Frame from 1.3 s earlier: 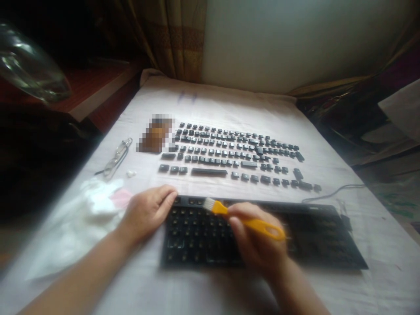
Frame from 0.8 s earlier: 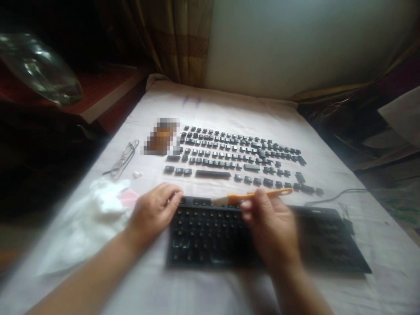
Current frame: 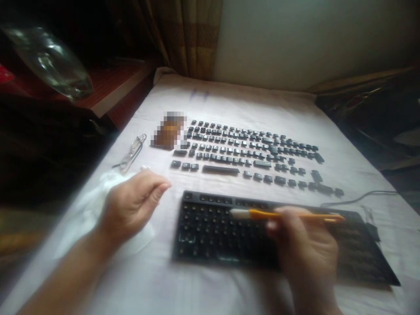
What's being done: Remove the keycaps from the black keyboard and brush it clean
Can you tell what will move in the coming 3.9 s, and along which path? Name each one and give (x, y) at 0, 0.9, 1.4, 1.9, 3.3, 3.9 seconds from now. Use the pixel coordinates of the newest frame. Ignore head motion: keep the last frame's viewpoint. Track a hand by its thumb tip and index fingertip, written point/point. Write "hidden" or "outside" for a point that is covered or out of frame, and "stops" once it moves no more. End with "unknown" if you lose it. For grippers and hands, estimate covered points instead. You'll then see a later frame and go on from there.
yellow cleaning brush: (286, 216) (288, 221) hidden hidden (260, 223) (256, 222)
left hand: (165, 188)/(167, 191) (178, 196)/(186, 191) stops
right hand: (279, 207)/(276, 213) (269, 213)/(272, 217) unknown

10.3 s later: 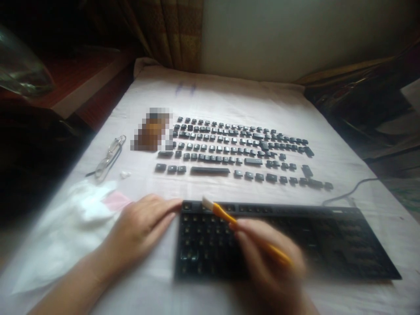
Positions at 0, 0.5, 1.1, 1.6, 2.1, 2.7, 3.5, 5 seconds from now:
yellow cleaning brush: (247, 231) (243, 230) (245, 228) (240, 228) (234, 235) (223, 232) (220, 231) (225, 246)
right hand: (243, 231)/(235, 230) (241, 232)/(232, 230) (243, 231)/(235, 226) (240, 230)/(232, 227) (240, 240)/(230, 235) (227, 238)/(217, 233) (228, 236)/(216, 233) (226, 247)/(221, 252)

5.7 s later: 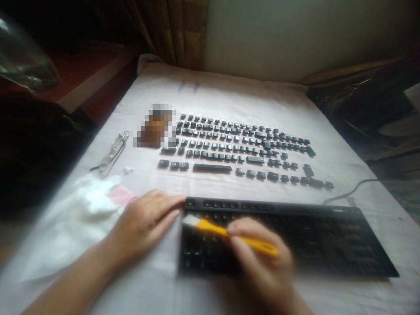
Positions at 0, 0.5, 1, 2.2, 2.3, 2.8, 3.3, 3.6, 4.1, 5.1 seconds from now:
yellow cleaning brush: (230, 234) (232, 234) (229, 240) (230, 246) (230, 246) (234, 245) (231, 251) (231, 251) (233, 248) (239, 239)
left hand: (175, 212)/(186, 200) (174, 211)/(186, 199) (175, 211)/(186, 200) (174, 212)/(176, 220) (171, 210)/(173, 217) (165, 207)/(164, 212) (176, 214)/(177, 220) (174, 211)/(173, 221) (143, 187)/(142, 193) (94, 167)/(87, 153)
right hand: (232, 236)/(229, 239) (233, 234)/(228, 236) (234, 243)/(227, 245) (237, 251)/(226, 249) (238, 252)/(228, 250) (241, 250)/(233, 248) (240, 254)/(228, 255) (240, 254)/(228, 256) (240, 252)/(231, 251) (244, 244)/(236, 241)

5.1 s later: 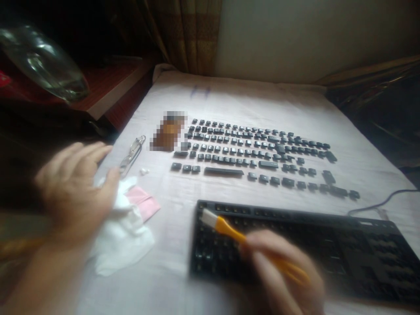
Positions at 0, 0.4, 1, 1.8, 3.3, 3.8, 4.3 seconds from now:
yellow cleaning brush: (253, 245) (253, 240) (243, 240) (245, 246) (260, 239) (252, 241) (259, 243)
left hand: (117, 168)/(112, 155) (163, 195)/(177, 184) (184, 210)/(200, 201) (186, 211)/(198, 200) stops
right hand: (258, 250)/(250, 247) (255, 248)/(245, 240) (248, 249)/(235, 244) (249, 253)/(237, 247) (258, 244)/(250, 238) (253, 246)/(242, 242) (258, 245)/(248, 241)

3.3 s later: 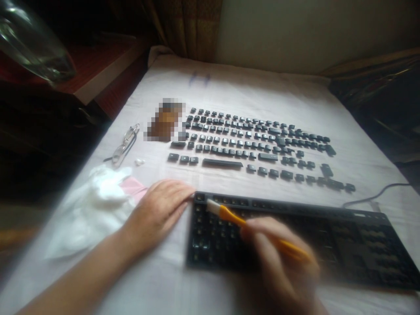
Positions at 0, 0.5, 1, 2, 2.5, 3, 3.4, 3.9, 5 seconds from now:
yellow cleaning brush: (258, 230) (249, 232) (257, 234) (260, 239) (251, 235) (249, 237) (259, 236) (249, 236) (245, 239)
right hand: (256, 234)/(248, 228) (250, 237)/(239, 233) (255, 236)/(245, 232) (257, 241)/(249, 235) (252, 237)/(242, 237) (249, 239)/(239, 239) (256, 239)/(248, 235) (248, 238)/(239, 239) (246, 241)/(235, 242)

